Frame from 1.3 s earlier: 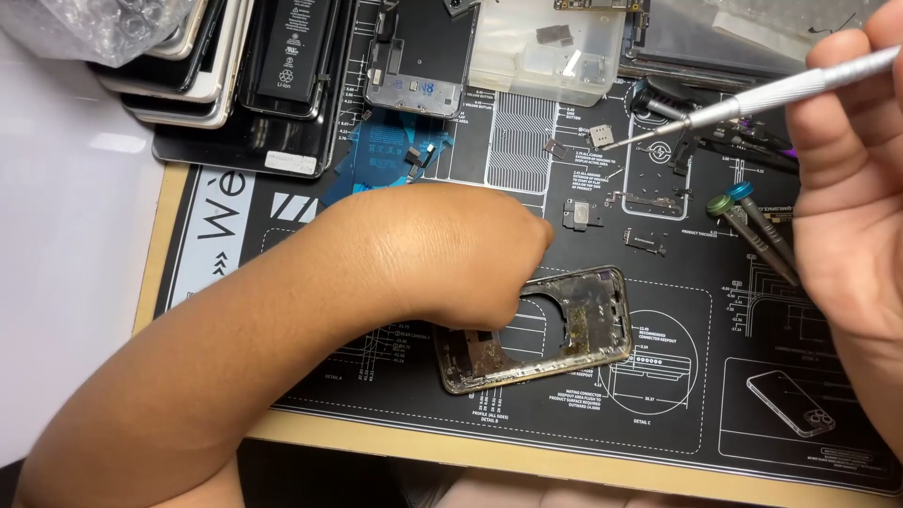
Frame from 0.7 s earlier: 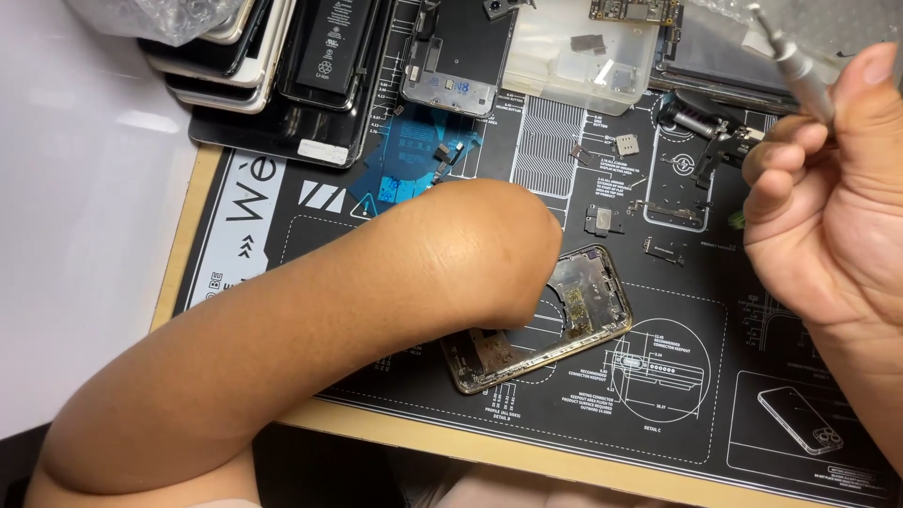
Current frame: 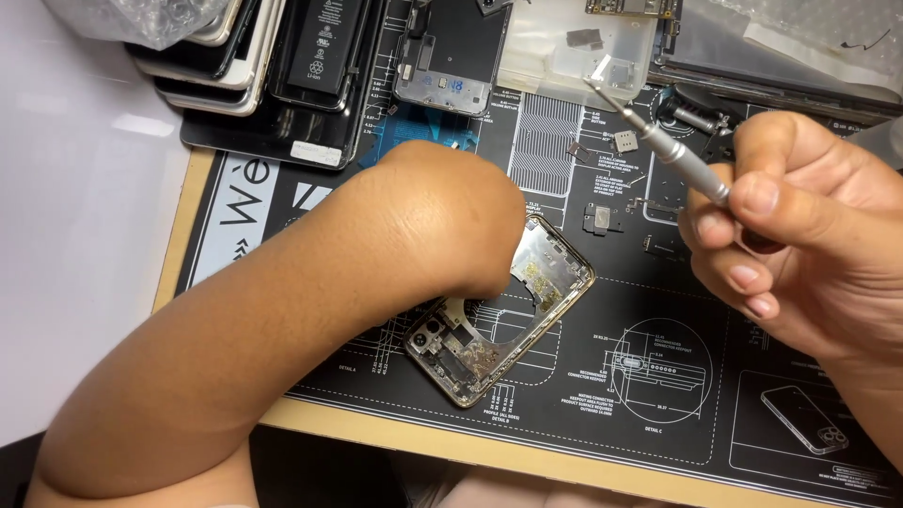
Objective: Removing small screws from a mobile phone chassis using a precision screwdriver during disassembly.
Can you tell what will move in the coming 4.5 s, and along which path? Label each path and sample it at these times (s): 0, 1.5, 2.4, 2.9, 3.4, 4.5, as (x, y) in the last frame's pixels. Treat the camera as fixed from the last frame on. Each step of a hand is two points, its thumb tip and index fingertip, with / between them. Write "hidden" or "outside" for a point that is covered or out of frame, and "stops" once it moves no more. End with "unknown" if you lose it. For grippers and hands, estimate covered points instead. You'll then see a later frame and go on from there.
phone chassis: (499, 309) (498, 294) stops
silver precision screwdriver with red cap: (686, 164) (632, 275) (527, 310) (513, 312) stops
left hand: (472, 258)/(463, 272) (491, 186)/(509, 201) (491, 222)/(486, 231) (456, 219)/(506, 201) (452, 226)/(509, 198) (453, 234)/(507, 192)
right hand: (738, 195)/(765, 209) (665, 290)/(612, 274) (550, 331)/(520, 293) (545, 331)/(510, 299) (541, 334)/(509, 298) (527, 341)/(505, 294)

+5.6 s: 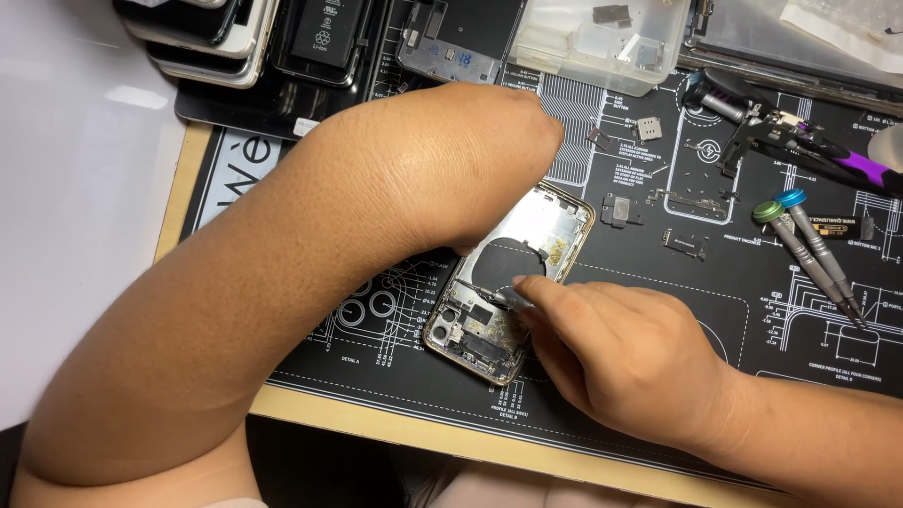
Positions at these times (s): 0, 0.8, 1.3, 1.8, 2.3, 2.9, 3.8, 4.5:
left hand: (452, 239)/(503, 188) (451, 251)/(503, 188) (464, 231)/(497, 202) (458, 234)/(494, 203) (465, 233)/(501, 208) (465, 233)/(502, 203) (451, 232)/(490, 208) (452, 240)/(490, 206)
right hand: (536, 323)/(527, 285) (521, 321)/(529, 273) (523, 317)/(532, 278) (526, 319)/(529, 303) (521, 325)/(524, 280) (526, 326)/(535, 316) (521, 320)/(534, 314) (519, 314)/(540, 289)

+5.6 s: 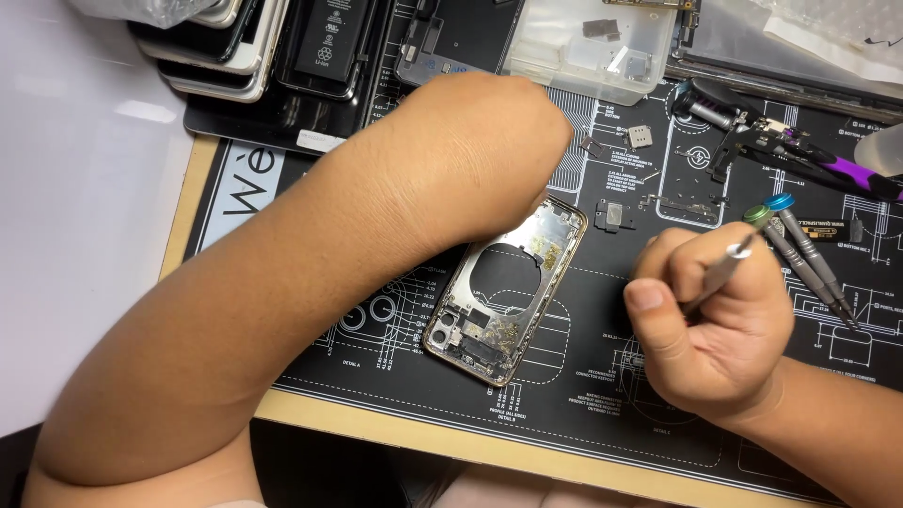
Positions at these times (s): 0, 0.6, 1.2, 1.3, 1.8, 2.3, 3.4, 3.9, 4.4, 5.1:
phone chassis: (505, 286) (508, 287) (553, 261) (561, 265) (563, 293) (578, 313) (590, 327) (584, 338) (593, 341) (593, 341)
silver precision screwdriver with red cap: (722, 271) (774, 238) (778, 221) (776, 219) (741, 211) (736, 215) (647, 258) (612, 335) (732, 153) (680, 167)
left hand: (510, 165)/(513, 184) (533, 176)/(553, 166) (586, 158)/(564, 181) (595, 157)/(557, 189) (578, 204)/(573, 230) (592, 221)/(602, 238) (542, 267)/(517, 279) (505, 271)/(502, 286) (574, 233)/(551, 234) (551, 206)/(540, 207)
right hand: (643, 282)/(684, 300) (678, 245)/(726, 266) (638, 251)/(730, 247) (634, 245)/(728, 244) (617, 253)/(703, 244) (633, 239)/(698, 248) (598, 273)/(656, 288) (587, 306)/(616, 311) (707, 159)/(679, 160) (678, 184)/(666, 177)

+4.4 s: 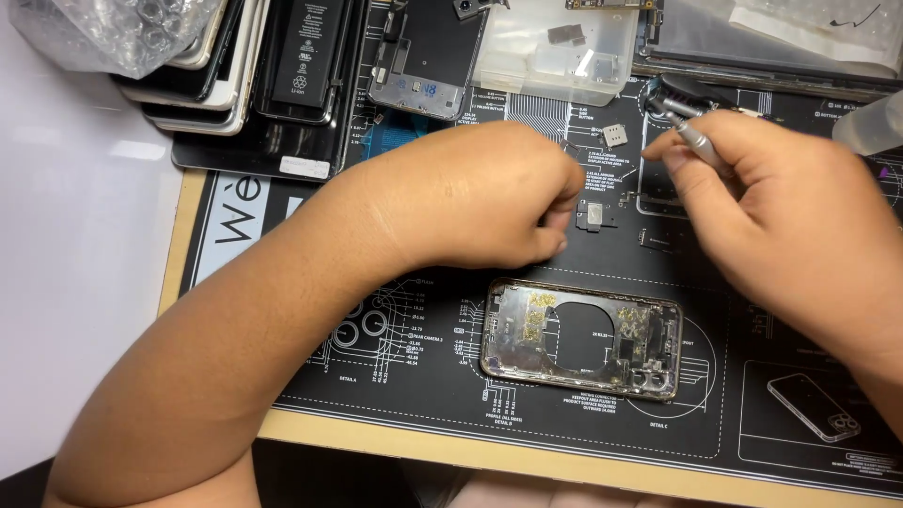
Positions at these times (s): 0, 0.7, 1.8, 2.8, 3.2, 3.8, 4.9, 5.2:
silver precision screwdriver with red cap: (701, 147) (657, 162) (670, 174) (698, 300) (689, 255) (649, 245) (658, 254) (626, 248)
tiny metal bracket: hidden hidden (627, 174) (642, 222) (626, 213) hidden hidden hidden
left hand: (552, 236)/(530, 239) (531, 210)/(522, 211) (614, 166)/(591, 167) (594, 243)/(598, 213) (617, 233)/(610, 217) (546, 227)/(527, 245) (509, 253)/(515, 279) (515, 250)/(522, 275)
right hand: (677, 155)/(652, 156) (656, 179)/(644, 172) (647, 179)/(651, 171) (665, 224)/(673, 215) (645, 209)/(659, 210) (615, 233)/(619, 238) (641, 292)/(678, 302) (596, 296)/(648, 290)

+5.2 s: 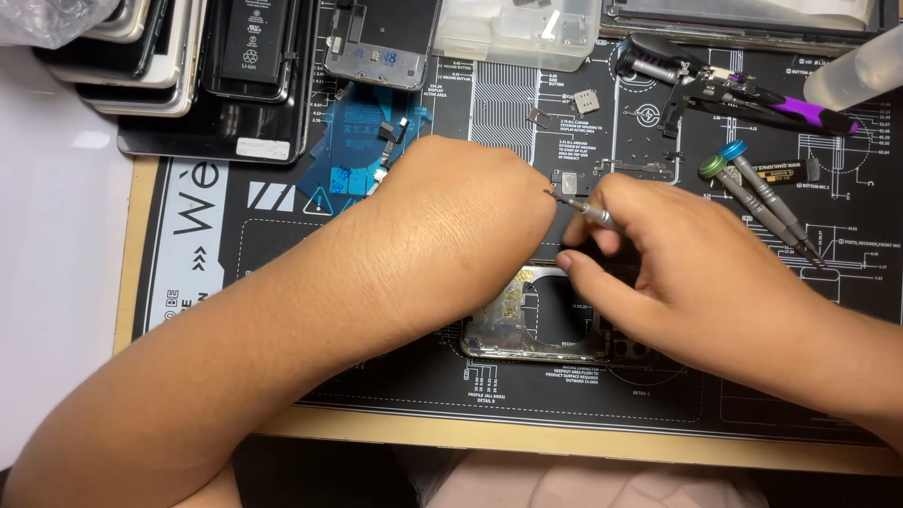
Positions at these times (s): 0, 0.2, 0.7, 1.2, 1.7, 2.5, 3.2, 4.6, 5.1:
silver precision screwdriver with red cap: (598, 216) (594, 220) (591, 213) (591, 213) (587, 211) (583, 211) (679, 145) (702, 61) (679, 63)
left hand: (486, 225)/(494, 251) (482, 236)/(494, 259) (494, 245)/(504, 268) (496, 251)/(504, 270) (497, 260)/(512, 278) (496, 253)/(512, 269) (464, 230)/(490, 251) (455, 241)/(472, 257) (458, 243)/(472, 256)
right hand: (570, 267)/(621, 257) (568, 275)/(598, 259) (557, 269)/(611, 256) (554, 271)/(606, 257) (565, 273)/(602, 254) (558, 267)/(604, 252) (702, 125)/(649, 153) (678, 57)/(710, 52) (666, 61)/(745, 2)

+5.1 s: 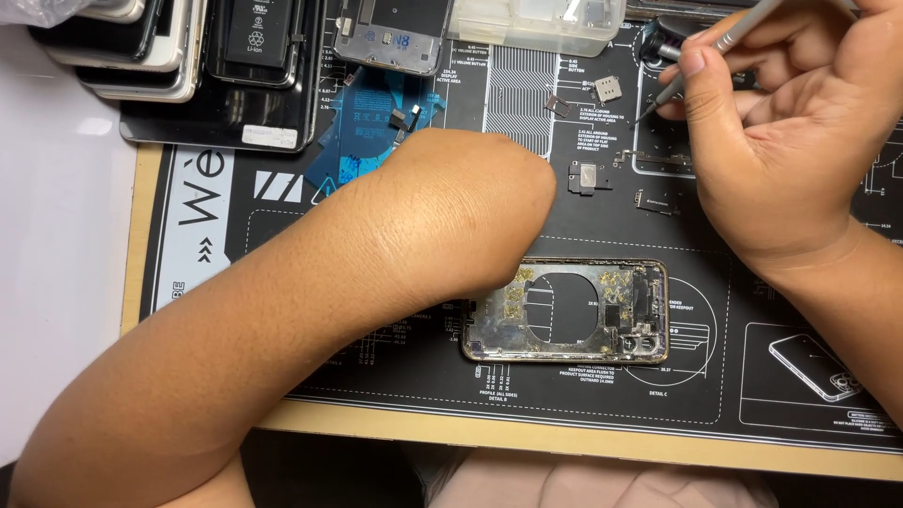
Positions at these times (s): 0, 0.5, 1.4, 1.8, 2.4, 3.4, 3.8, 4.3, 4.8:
silver precision screwdriver with red cap: (717, 45) (717, 44) (653, 115) (651, 110) (674, 148) (582, 393) (545, 386) (538, 378) (537, 374)
left hand: (472, 236)/(486, 250) (468, 235)/(482, 252) (487, 242)/(495, 247) (489, 241)/(498, 241) (496, 249)/(508, 244) (486, 260)/(483, 271) (488, 247)/(488, 266) (488, 243)/(481, 266) (488, 248)/(472, 252)
right hand: (701, 43)/outside (703, 33)/(796, 26) (623, 121)/(707, 24) (623, 121)/(698, 24) (661, 151)/(769, 69) (618, 417)/(597, 436) (599, 461)/(540, 429) (544, 492)/(525, 450) (576, 466)/(531, 403)

